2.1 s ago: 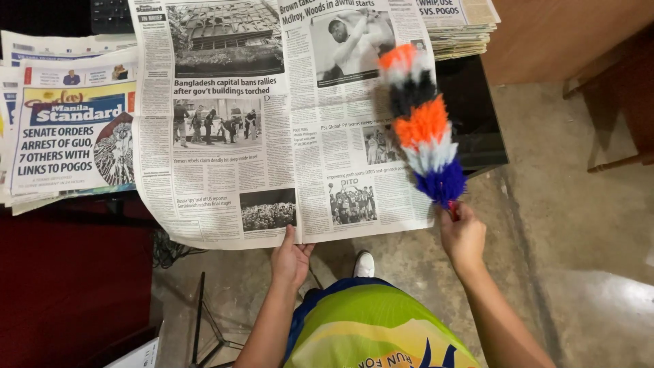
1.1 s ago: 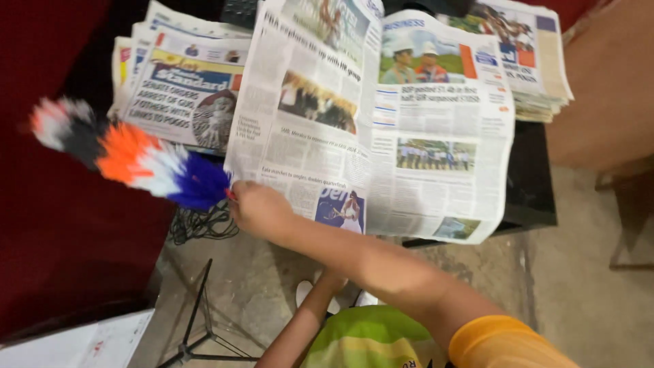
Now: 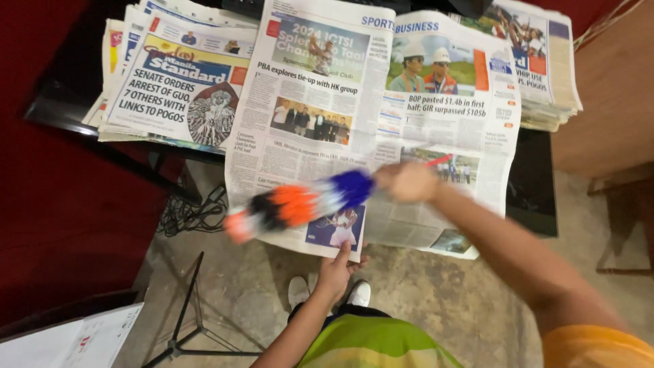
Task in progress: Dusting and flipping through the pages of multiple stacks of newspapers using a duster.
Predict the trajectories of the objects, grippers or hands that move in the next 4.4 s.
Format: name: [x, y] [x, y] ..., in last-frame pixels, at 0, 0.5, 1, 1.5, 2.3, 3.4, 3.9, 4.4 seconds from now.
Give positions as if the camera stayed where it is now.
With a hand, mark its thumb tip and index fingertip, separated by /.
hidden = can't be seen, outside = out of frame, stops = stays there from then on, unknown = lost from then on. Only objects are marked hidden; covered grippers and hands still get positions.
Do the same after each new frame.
multicolored feather duster with red handle: [312, 201] [481, 98] [575, 201] [544, 177] [527, 179] [527, 204] [557, 210] [551, 188]
left hand: [347, 245]/[354, 238] [345, 243]/[351, 237] [347, 244]/[355, 237] [340, 240]/[346, 231] [335, 237]/[329, 226] [333, 235]/[330, 226] [331, 235]/[323, 225] [334, 237]/[325, 232]
right hand: [381, 181]/[377, 172] [510, 161]/[517, 168] [533, 250]/[532, 263] [504, 234]/[511, 237] [488, 243]/[498, 244] [469, 253]/[471, 255] [478, 264]/[488, 265] [502, 264]/[503, 269]

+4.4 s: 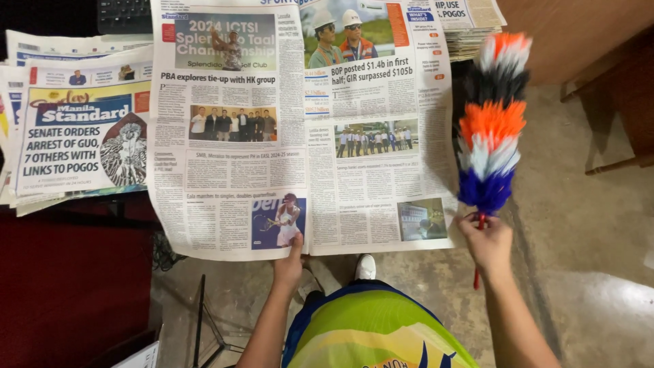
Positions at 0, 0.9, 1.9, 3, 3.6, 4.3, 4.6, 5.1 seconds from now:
multicolored feather duster with red handle: [492, 133] [54, 214] [282, 142] [348, 215] [498, 144] [478, 92] [310, 37] [62, 194]
newspaper with 'Massive global IT outage' headline: [306, 123] [313, 124] [311, 123] [311, 125] [316, 120] [319, 123] [321, 137] [327, 122]
left hand: [299, 236]/[291, 232] [330, 250]/[327, 253] [309, 246]/[321, 241] [311, 242]/[325, 242] [309, 240]/[322, 236] [312, 238]/[323, 233] [315, 238]/[331, 246] [322, 247]/[327, 239]
right hand: [463, 218]/[466, 223] [178, 244]/[190, 236] [358, 128]/[362, 132] [417, 237]/[415, 232] [457, 211]/[463, 211] [474, 196]/[475, 188] [345, 169]/[342, 160] [189, 243]/[198, 236]

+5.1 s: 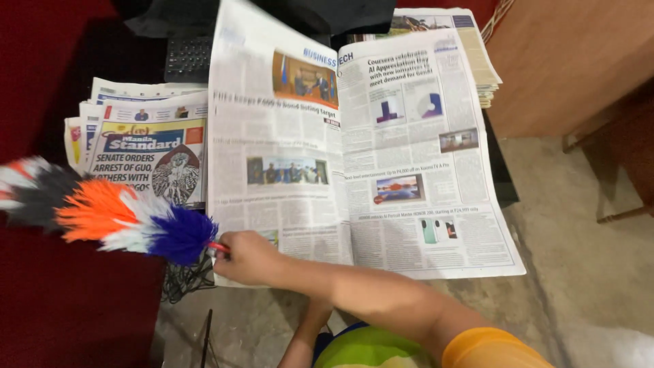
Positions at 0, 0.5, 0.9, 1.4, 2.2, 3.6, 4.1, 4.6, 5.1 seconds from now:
multicolored feather duster with red handle: [110, 217] [267, 257] [298, 192] [356, 190] [476, 178] [354, 96] [219, 179] [227, 223] [415, 171]
newspaper with 'Massive global IT outage' headline: [341, 158] [347, 166] [342, 163] [341, 168] [328, 169] [328, 181] [287, 163] [270, 170] [308, 169]
left hand: [334, 277]/[338, 270] [325, 272]/[338, 276] [310, 271]/[323, 264] [312, 274]/[321, 267] [312, 270]/[325, 268] [325, 270]/[328, 272] [327, 286]/[328, 280] [292, 279]/[300, 268] [293, 266]/[304, 260]
right hand: [214, 267]/[222, 261] [355, 245]/[352, 242] [373, 202]/[371, 211] [425, 200]/[420, 192] [467, 242]/[469, 240] [423, 203]/[412, 191] [320, 214]/[330, 198] [304, 235]/[308, 212] [403, 249]/[399, 244]

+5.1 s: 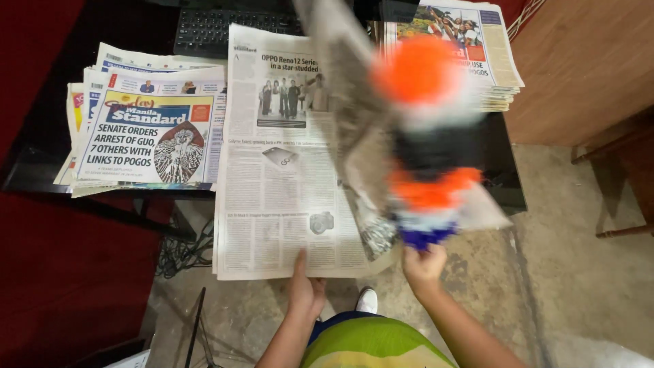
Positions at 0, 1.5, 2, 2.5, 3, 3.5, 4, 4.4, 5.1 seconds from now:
multicolored feather duster with red handle: [431, 169] [311, 121] [345, 240] [525, 207] [304, 130] [176, 246] [352, 154] [363, 152] [527, 178]
newspaper with 'Massive global IT outage' headline: [322, 158] [367, 165] [368, 158] [366, 155] [327, 177] [310, 159] [305, 195] [330, 188] [346, 108]
left hand: [300, 254]/[310, 249] [322, 266]/[327, 269] [321, 264]/[323, 262] [308, 262]/[306, 253] [314, 265]/[322, 290] [318, 275]/[323, 273] [288, 285]/[302, 279] [277, 216]/[293, 207] [275, 142]/[282, 160]
right hand: [412, 246]/[408, 241] [363, 173]/[361, 186] [419, 273]/[416, 263] [472, 258]/[487, 271] [341, 227]/[328, 208] [294, 251]/[297, 255] [414, 191]/[406, 186] [419, 191]/[425, 198] [508, 245]/[491, 260]

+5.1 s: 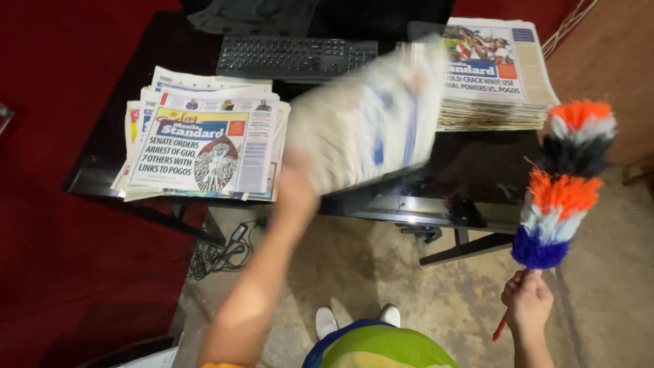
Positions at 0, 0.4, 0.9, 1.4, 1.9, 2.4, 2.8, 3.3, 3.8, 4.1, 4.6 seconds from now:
multicolored feather duster with red handle: [560, 196] [530, 198] [448, 157] [424, 163] [422, 169] [393, 183] [392, 188] [392, 189] [385, 198] [418, 221] [346, 163]
newspaper with 'Massive global IT outage' headline: [363, 123] [209, 97] [187, 129] [181, 131] stops
newspaper with 'LGUs told: crack whip' headline: [488, 63] [488, 63] [488, 63] [488, 63] [488, 63] [488, 63] [486, 61] [501, 56] [429, 75] [364, 139] [360, 155]
left hand: [300, 154]/[307, 171] [158, 150]/[152, 144] [247, 168]/[228, 151] [252, 168]/[232, 149] [251, 170]/[232, 150] [426, 125]/[424, 126] [430, 112]/[436, 107] [456, 106]/[460, 96] [343, 140]/[348, 124] [340, 218]/[340, 203] [356, 220]/[358, 221]
right hand: [539, 266]/[520, 281] [520, 265]/[502, 280] [495, 216]/[498, 212] [496, 182]/[501, 188] [494, 190]/[494, 199] [462, 204]/[467, 210] [457, 208]/[462, 209] [459, 206]/[463, 210] [452, 219]/[465, 214] [499, 224]/[498, 223] [402, 232]/[398, 225]

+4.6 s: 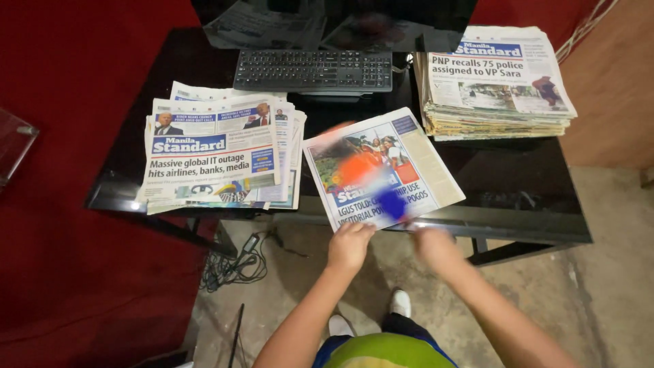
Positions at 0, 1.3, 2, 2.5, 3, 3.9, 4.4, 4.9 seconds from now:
multicolored feather duster with red handle: [363, 176] [363, 201] [406, 188] [406, 190] [405, 189] [450, 165] [568, 124] [384, 172]
newspaper with 'LGUs told: crack whip' headline: [380, 172] [374, 181] [370, 182] [373, 181] [374, 180] [378, 175] [320, 105] [362, 169]
left hand: [375, 232]/[377, 232] [316, 220]/[308, 214] [311, 224]/[305, 211] [313, 229]/[311, 214] [314, 226]/[315, 220] [328, 214]/[323, 208] [231, 135]/[206, 126] [326, 190]/[318, 178]
right hand: [419, 242]/[415, 235] [424, 262]/[421, 260] [451, 257]/[446, 251] [450, 258]/[443, 250] [450, 257]/[443, 250] [478, 248]/[474, 234] [512, 242]/[516, 227] [442, 253]/[432, 240]

